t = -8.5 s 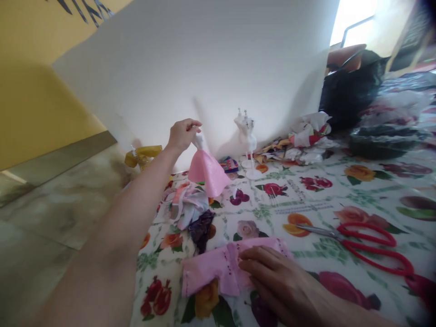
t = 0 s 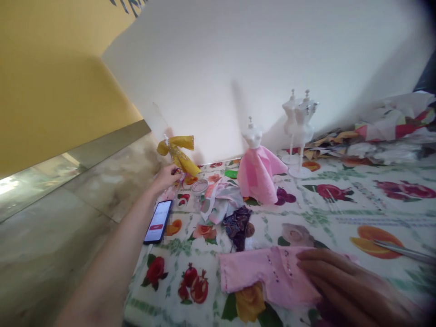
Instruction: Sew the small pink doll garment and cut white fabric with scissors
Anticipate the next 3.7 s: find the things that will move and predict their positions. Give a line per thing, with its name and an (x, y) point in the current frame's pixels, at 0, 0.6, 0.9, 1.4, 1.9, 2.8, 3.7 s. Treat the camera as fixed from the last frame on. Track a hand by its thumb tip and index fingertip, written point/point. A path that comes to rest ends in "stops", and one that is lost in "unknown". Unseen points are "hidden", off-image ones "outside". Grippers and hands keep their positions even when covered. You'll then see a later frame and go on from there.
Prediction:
small magenta sewing item: hidden (193, 191) (210, 195) (198, 188) (187, 180) (196, 182) (321, 269)
left hand: (183, 175)/(182, 174) (189, 194)/(190, 192) (200, 201)/(204, 200) (191, 192)/(194, 191) (190, 183)/(187, 183) (191, 189)/(194, 186) (291, 260)/(325, 266)

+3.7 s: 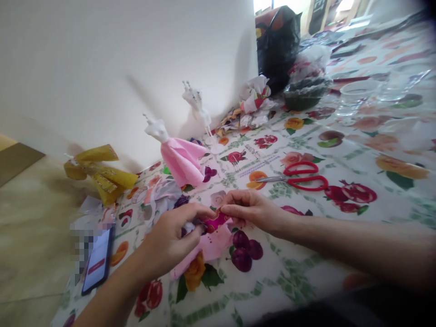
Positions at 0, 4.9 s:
left hand: (198, 226)/(216, 217) (124, 191)/(120, 190)

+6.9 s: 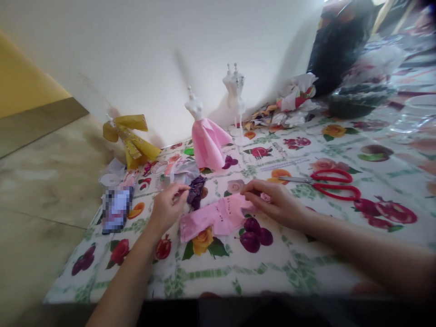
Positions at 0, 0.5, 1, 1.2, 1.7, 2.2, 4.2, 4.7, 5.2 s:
small pink doll garment: (225, 215) (225, 215) (222, 212) (224, 210) (224, 199) (227, 204) stops
left hand: (187, 192)/(190, 190) (193, 213)/(191, 213) (194, 210)/(192, 213) (192, 203)/(190, 207) (186, 200)/(184, 202) (189, 203)/(190, 200) (163, 191)/(164, 195) (169, 188)/(171, 192) (166, 185)/(170, 191)
right hand: (247, 196)/(244, 198) (249, 200)/(243, 193) (251, 190)/(243, 190) (252, 186)/(245, 185) (252, 181)/(248, 179) (254, 182)/(249, 182) (256, 181)/(248, 178) unknown

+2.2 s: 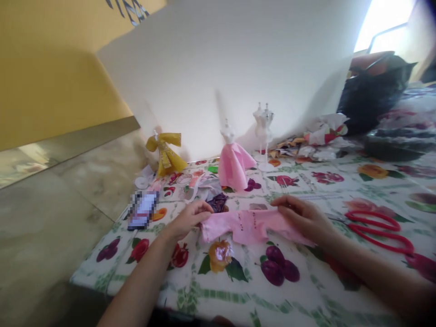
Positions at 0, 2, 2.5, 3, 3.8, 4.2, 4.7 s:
mini dress form with pink skirt: (234, 161) (234, 161) (234, 161) (234, 161) (236, 160) (238, 170) (236, 170)
left hand: (213, 215)/(212, 213) (190, 199)/(190, 203) (195, 198)/(195, 202) (193, 194)/(194, 200) stops

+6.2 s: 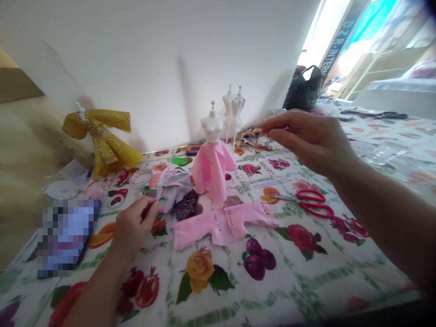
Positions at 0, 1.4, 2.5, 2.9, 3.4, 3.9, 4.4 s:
left hand: (159, 205)/(158, 206) (159, 205)/(158, 206) (107, 192)/(111, 195) (106, 176)/(106, 180) unknown
right hand: (270, 132)/(260, 129) (241, 211)/(231, 215) (245, 213)/(236, 213) stops

